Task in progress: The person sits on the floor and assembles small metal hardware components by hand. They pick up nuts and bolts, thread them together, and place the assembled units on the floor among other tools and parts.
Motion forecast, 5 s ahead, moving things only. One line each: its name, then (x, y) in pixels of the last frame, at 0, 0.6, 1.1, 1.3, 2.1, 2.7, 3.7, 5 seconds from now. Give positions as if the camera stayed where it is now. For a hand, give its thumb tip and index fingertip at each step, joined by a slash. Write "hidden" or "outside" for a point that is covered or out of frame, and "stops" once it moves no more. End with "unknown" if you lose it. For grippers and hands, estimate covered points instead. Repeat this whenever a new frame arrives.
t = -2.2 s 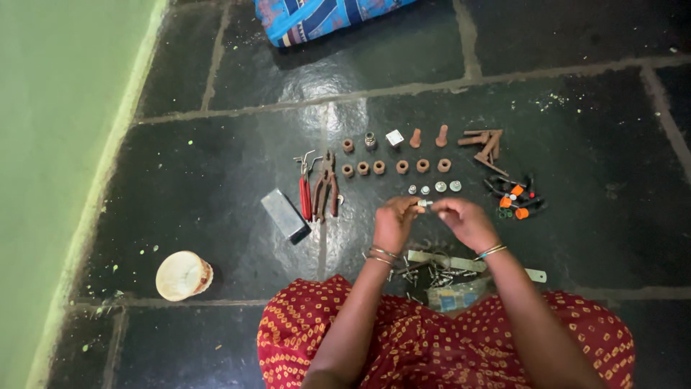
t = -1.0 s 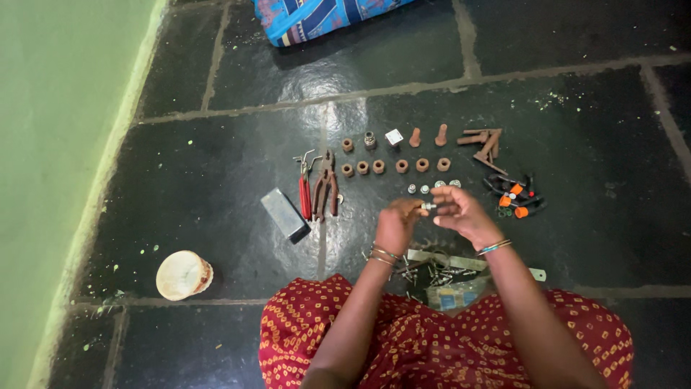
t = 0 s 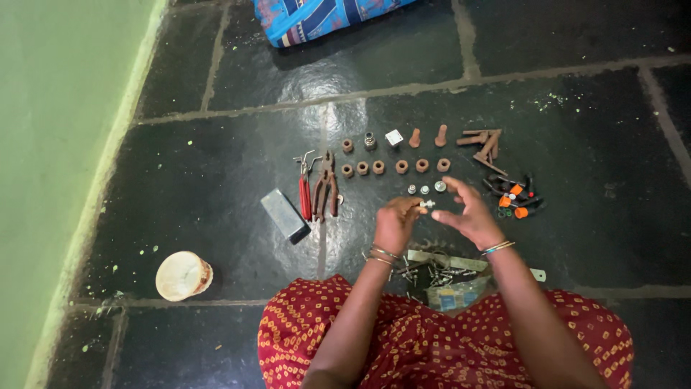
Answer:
right hand: (433, 216)/(443, 178) (432, 212)/(447, 173) (435, 217)/(449, 175) (443, 209)/(439, 186) (454, 217)/(433, 209) (449, 216)/(431, 213) (432, 206)/(432, 197) (430, 214)/(447, 173)

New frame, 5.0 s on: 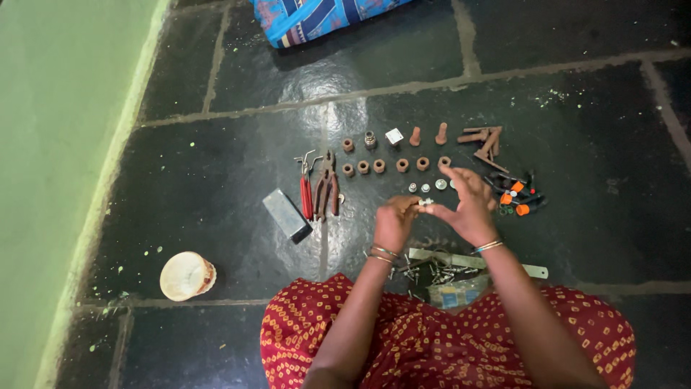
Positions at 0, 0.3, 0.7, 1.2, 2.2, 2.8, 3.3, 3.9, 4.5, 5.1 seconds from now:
right hand: (428, 214)/(445, 173) (428, 215)/(447, 172) (432, 216)/(449, 176) (432, 216)/(446, 177) (448, 203)/(437, 179) (443, 200)/(433, 183) (454, 219)/(432, 218) (430, 198)/(426, 204) (432, 208)/(430, 199) (432, 209)/(431, 198)

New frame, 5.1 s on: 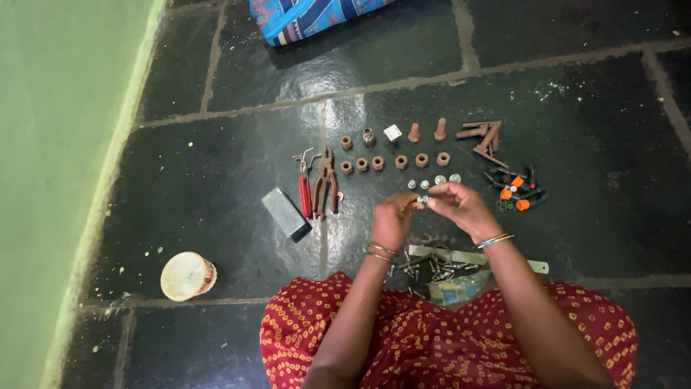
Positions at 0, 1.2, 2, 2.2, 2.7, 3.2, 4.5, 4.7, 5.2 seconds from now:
right hand: (432, 205)/(431, 194) (429, 205)/(439, 173) (459, 215)/(440, 211) (449, 203)/(434, 194) (448, 205)/(434, 195) (454, 219)/(435, 220) (428, 207)/(428, 207) stops

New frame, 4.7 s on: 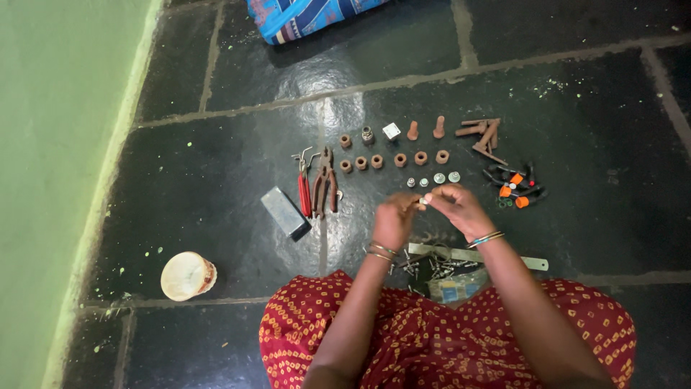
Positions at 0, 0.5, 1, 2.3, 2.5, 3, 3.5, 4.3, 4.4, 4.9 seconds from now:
right hand: (427, 198)/(428, 203) (428, 202)/(427, 205) (429, 202)/(428, 203) (430, 201)/(430, 195) (431, 209)/(428, 194) (431, 201)/(434, 180) (432, 214)/(439, 176) (430, 211)/(441, 168) (434, 210)/(446, 170) (426, 207)/(441, 162)

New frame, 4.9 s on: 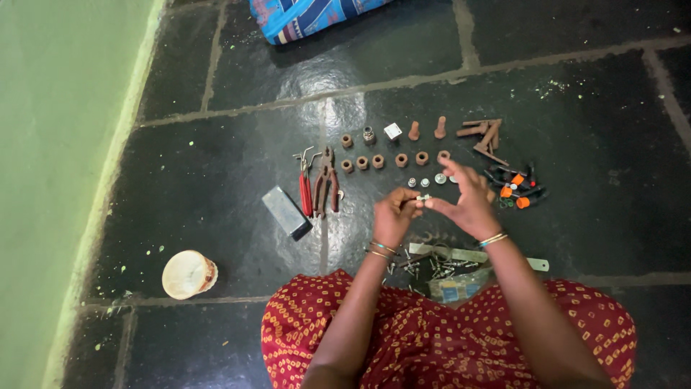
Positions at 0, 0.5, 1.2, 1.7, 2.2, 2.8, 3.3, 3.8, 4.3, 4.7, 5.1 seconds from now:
right hand: (426, 207)/(442, 162) (428, 210)/(443, 162) (447, 203)/(436, 185) (461, 210)/(437, 208) (444, 197)/(431, 186) (436, 211)/(439, 185) (431, 199)/(426, 201) (428, 205)/(426, 200) (430, 203)/(425, 202) (431, 204)/(426, 200) (430, 209)/(427, 198)

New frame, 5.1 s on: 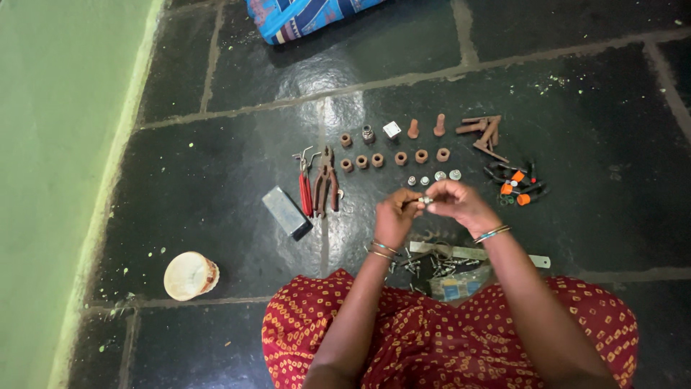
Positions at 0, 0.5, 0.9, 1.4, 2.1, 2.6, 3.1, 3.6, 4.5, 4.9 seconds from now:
small silver bolt with nut: (425, 200) (422, 199) (423, 198) (422, 198) (422, 196) (418, 195) (418, 195) (419, 195) (435, 201) (414, 189)
left hand: (420, 203)/(420, 198) (418, 203)/(418, 198) (416, 201)/(417, 196) (415, 202)/(416, 196) (415, 200)/(415, 195) (412, 199)/(413, 195) (414, 199)/(413, 194) (414, 199)/(414, 193) (393, 183)/(385, 170) (377, 169)/(370, 158)
right hand: (430, 208)/(428, 196) (431, 202)/(428, 197) (427, 210)/(431, 184) (429, 208)/(437, 180) (430, 206)/(435, 178) (445, 199)/(434, 182) (462, 213)/(438, 210) (444, 201)/(430, 183) (439, 201)/(441, 201) (415, 190)/(419, 189)

